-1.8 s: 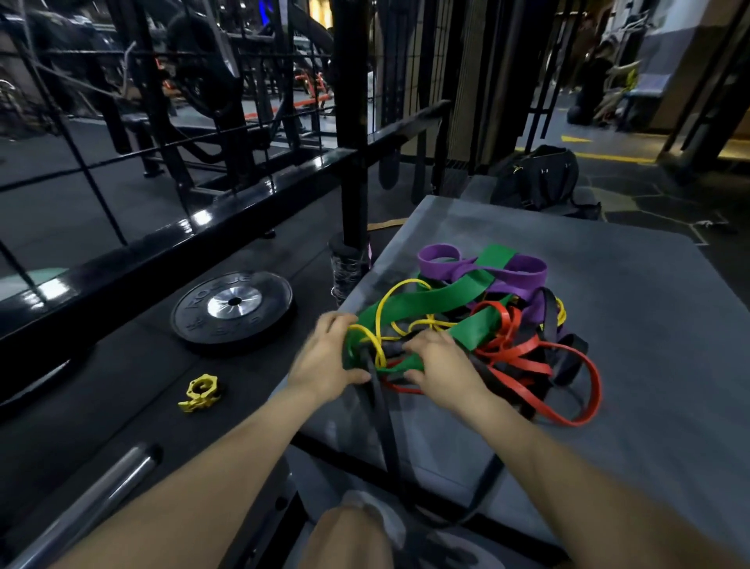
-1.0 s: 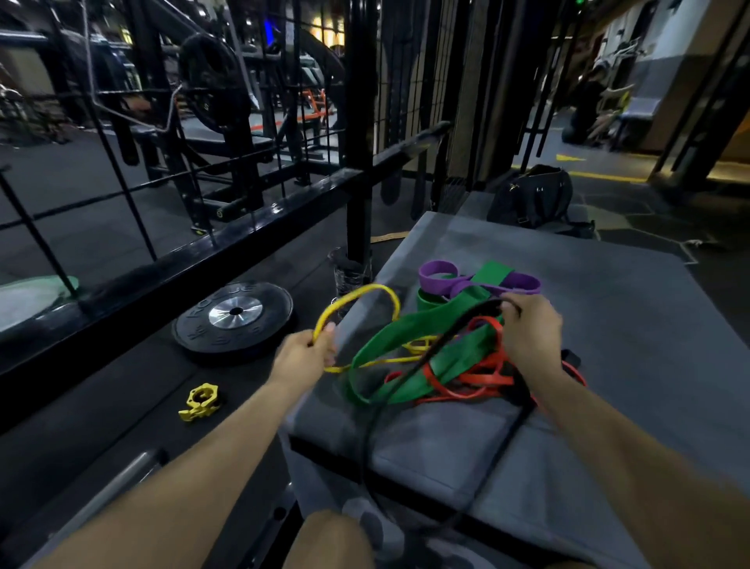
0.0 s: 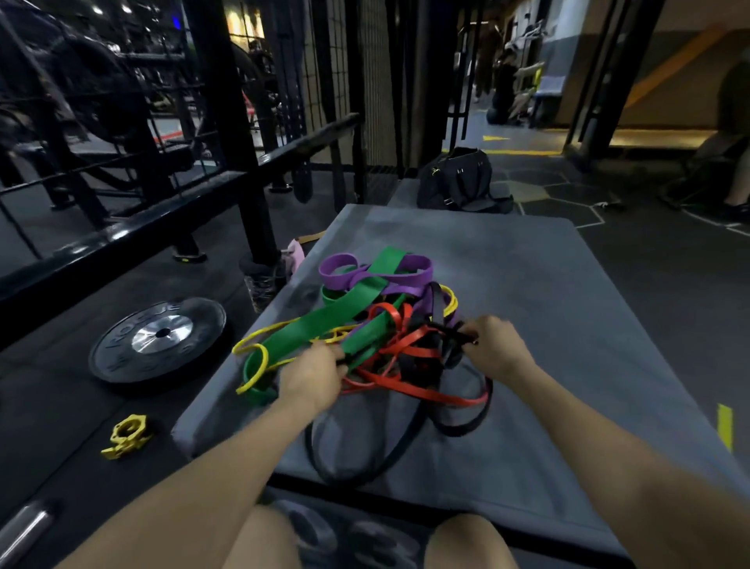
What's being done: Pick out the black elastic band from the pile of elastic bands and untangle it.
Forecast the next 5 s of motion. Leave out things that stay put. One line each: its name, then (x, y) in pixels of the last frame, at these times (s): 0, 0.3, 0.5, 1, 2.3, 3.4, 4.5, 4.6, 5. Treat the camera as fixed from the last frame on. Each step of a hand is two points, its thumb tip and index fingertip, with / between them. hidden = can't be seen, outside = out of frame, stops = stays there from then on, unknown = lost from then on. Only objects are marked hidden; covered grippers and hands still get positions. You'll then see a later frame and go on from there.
black elastic band: (431, 364) (425, 355) (459, 344) (508, 429) (441, 394) (449, 299) (508, 365) (509, 364) (510, 351)
red elastic band: (401, 358) (401, 358) (401, 358) (397, 343) (376, 336) (356, 310) (363, 333) (356, 330) (363, 313)
left hand: (343, 362)/(342, 357) (426, 287)/(427, 288) (482, 268)/(472, 270) (456, 397)/(456, 360) (324, 308)/(325, 323) (343, 240)/(336, 251) (343, 290)/(347, 299) (331, 282)/(336, 291) (338, 279)/(342, 293)
right hand: (473, 348)/(460, 346) (434, 324)/(427, 324) (469, 328)/(463, 319) (562, 381)/(571, 384) (422, 373)/(420, 345) (515, 293)/(505, 285) (421, 386)/(428, 365) (434, 357)/(439, 349) (494, 294)/(502, 303)

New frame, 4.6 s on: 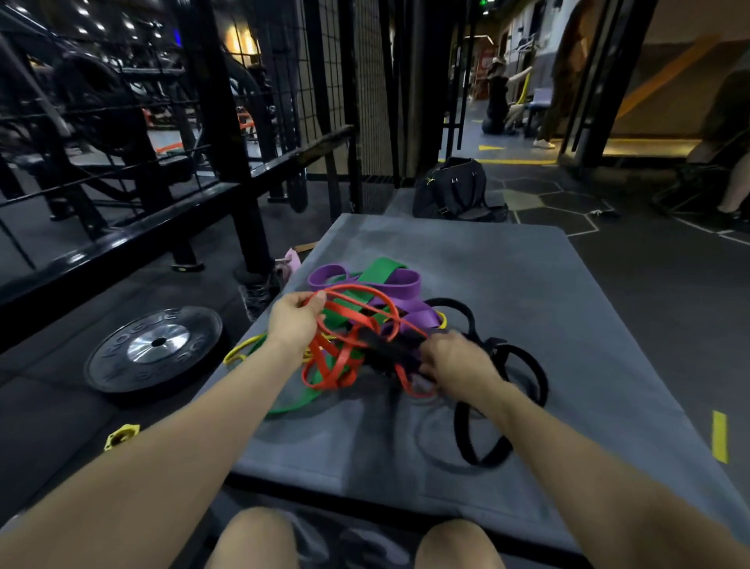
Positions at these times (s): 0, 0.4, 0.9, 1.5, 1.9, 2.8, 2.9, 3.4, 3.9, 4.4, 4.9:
black elastic band: (495, 370) (494, 356) (525, 378) (494, 411) (495, 400) (498, 383) (503, 376) (489, 393) (483, 395) (519, 353) (515, 375)
red elastic band: (346, 337) (353, 320) (371, 329) (400, 390) (403, 397) (367, 368) (365, 362) (395, 384) stops
wide purple elastic band: (387, 290) (387, 290) (387, 290) (387, 290) (387, 290) (387, 290) (387, 290) (387, 290) (389, 280) (402, 286) (399, 298)
left hand: (321, 290)/(325, 299) (327, 287)/(331, 300) (332, 291)/(332, 303) (419, 343)/(417, 317) (435, 369)/(410, 351) (311, 267)/(324, 283) (295, 275)/(308, 290) (355, 336)/(337, 311) (424, 320)/(415, 305) (370, 270)/(360, 269) (367, 294)/(357, 298)
right hand: (422, 363)/(427, 355) (478, 300)/(485, 309) (530, 289)/(543, 305) (477, 386)/(487, 384) (497, 391)/(511, 391) (469, 314)/(481, 339) (486, 306)/(487, 325) (486, 356)/(494, 363) (447, 357)/(472, 338) (522, 285)/(517, 274) (530, 309)/(530, 306)

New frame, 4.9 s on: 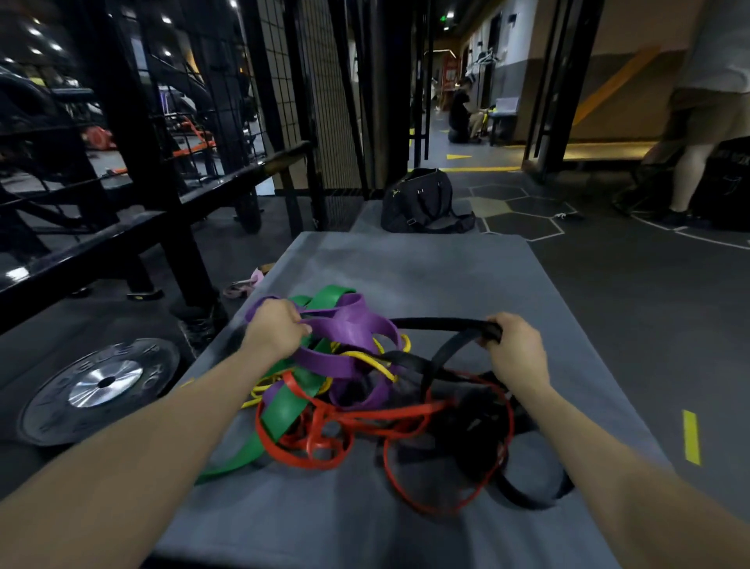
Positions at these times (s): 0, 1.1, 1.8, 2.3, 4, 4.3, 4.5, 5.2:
black elastic band: (475, 405) (492, 424) (492, 424) (492, 424) (492, 424) (469, 430) (438, 439) (493, 402)
red elastic band: (357, 425) (329, 397) (317, 462) (300, 452) (373, 373) (337, 387) (313, 397) (306, 422)
wide purple elastic band: (342, 331) (312, 347) stops
left hand: (308, 328)/(297, 332) (250, 412)/(241, 426) (271, 478)/(266, 479) (290, 489)/(281, 423) (404, 303)/(406, 315) unknown
right hand: (484, 334)/(484, 330) (415, 384)/(419, 385) (366, 458)/(372, 385) (328, 443)/(327, 437) (417, 294)/(424, 259) (457, 385)/(439, 362) (421, 423)/(407, 377) (478, 349)/(498, 366)

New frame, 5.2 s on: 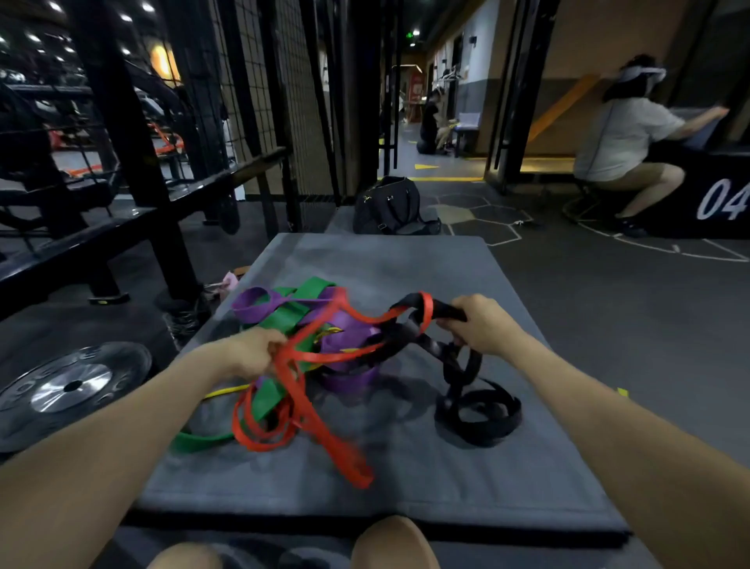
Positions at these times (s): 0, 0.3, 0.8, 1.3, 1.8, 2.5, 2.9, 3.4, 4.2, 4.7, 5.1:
black elastic band: (451, 358) (474, 356) (478, 360) (461, 352) (443, 341) (480, 355) (479, 338) (488, 342) (496, 328) (505, 338) (510, 331)
red elastic band: (299, 381) (327, 427) (348, 413) (335, 414) (406, 426) stops
left hand: (287, 379)/(292, 364) (361, 293)/(362, 288) (432, 319)/(417, 298) (410, 310)/(405, 307) (360, 306)/(359, 295) (451, 337)/(449, 347) (402, 261)/(410, 272) (471, 329)/(458, 327) (415, 241)/(412, 263) (501, 315)/(473, 320) (484, 238)/(473, 264)
right hand: (440, 319)/(455, 331) (463, 307)/(480, 318) (442, 311)/(457, 320) (446, 323)/(445, 314) (446, 310)/(457, 322) (505, 317)/(495, 311) (534, 331)/(533, 329) (528, 331)/(517, 320) (552, 333)/(544, 324) (546, 326)/(543, 315) (553, 335)/(547, 327)

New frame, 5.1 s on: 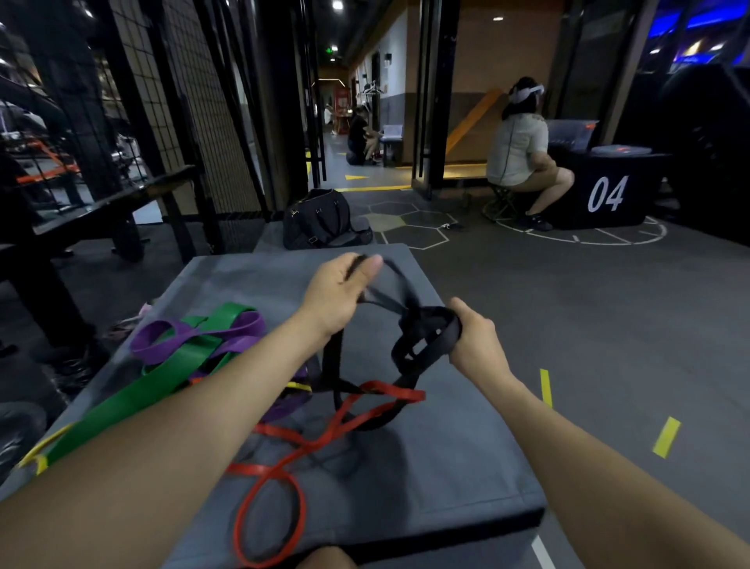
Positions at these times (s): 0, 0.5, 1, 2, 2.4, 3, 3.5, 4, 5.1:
black elastic band: (412, 338) (417, 347) (403, 390) (408, 375) (415, 352) (411, 352) (374, 365) (379, 356) (271, 381)
red elastic band: (305, 448) (305, 448) (305, 448) (305, 448) (316, 446) (324, 419) (302, 403) (303, 420) (291, 433)
left hand: (377, 250)/(369, 277) (295, 256)/(306, 269) (407, 328)/(391, 348) (344, 247)/(341, 251) (412, 375)/(394, 347) (372, 357)/(366, 346) (372, 309)/(367, 301) (376, 341)/(376, 342) (255, 335)/(242, 350)
right hand: (456, 335)/(450, 328) (464, 348)/(453, 343) (435, 341)/(424, 337) (448, 305)/(457, 331) (446, 290)/(447, 312) (441, 296)/(434, 305) (385, 328)/(372, 331) (377, 304)/(383, 321) (423, 328)/(425, 332)

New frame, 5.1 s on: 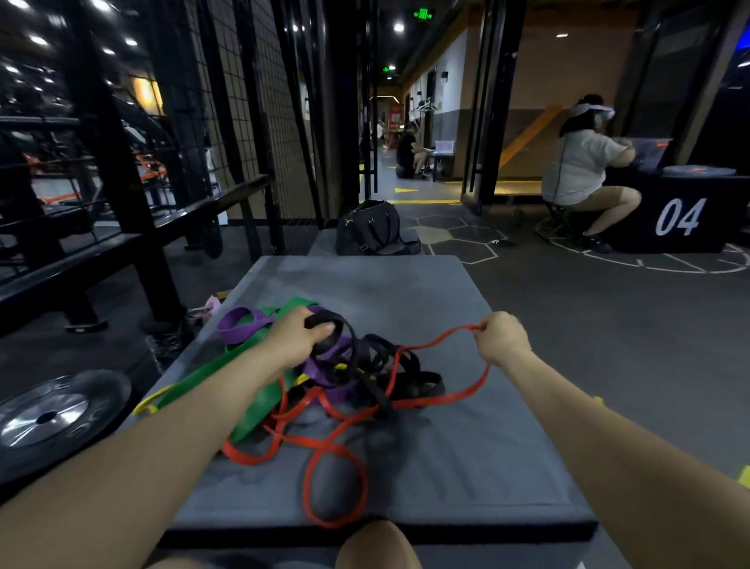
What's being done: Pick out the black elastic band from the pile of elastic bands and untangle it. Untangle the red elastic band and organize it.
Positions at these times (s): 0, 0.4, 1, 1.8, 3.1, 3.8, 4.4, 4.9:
black elastic band: (357, 358) (320, 390) (346, 333) (424, 360) (373, 376) stops
red elastic band: (352, 417) (329, 438) (329, 438) (364, 412) (294, 351) (296, 378) (317, 398) (281, 353)
left hand: (332, 323)/(323, 334) (278, 363)/(263, 373) (329, 292)/(324, 293) (411, 374)/(396, 366) (277, 263)/(279, 259) (285, 319)/(289, 318) (267, 429)/(240, 445) (226, 327)/(221, 332)
right hand: (480, 333)/(481, 337) (383, 390)/(370, 386) (361, 382)/(365, 383) (447, 364)/(449, 376) (319, 321)/(336, 324) (302, 367)/(313, 372) (327, 363)/(336, 366) (337, 301)/(337, 311)

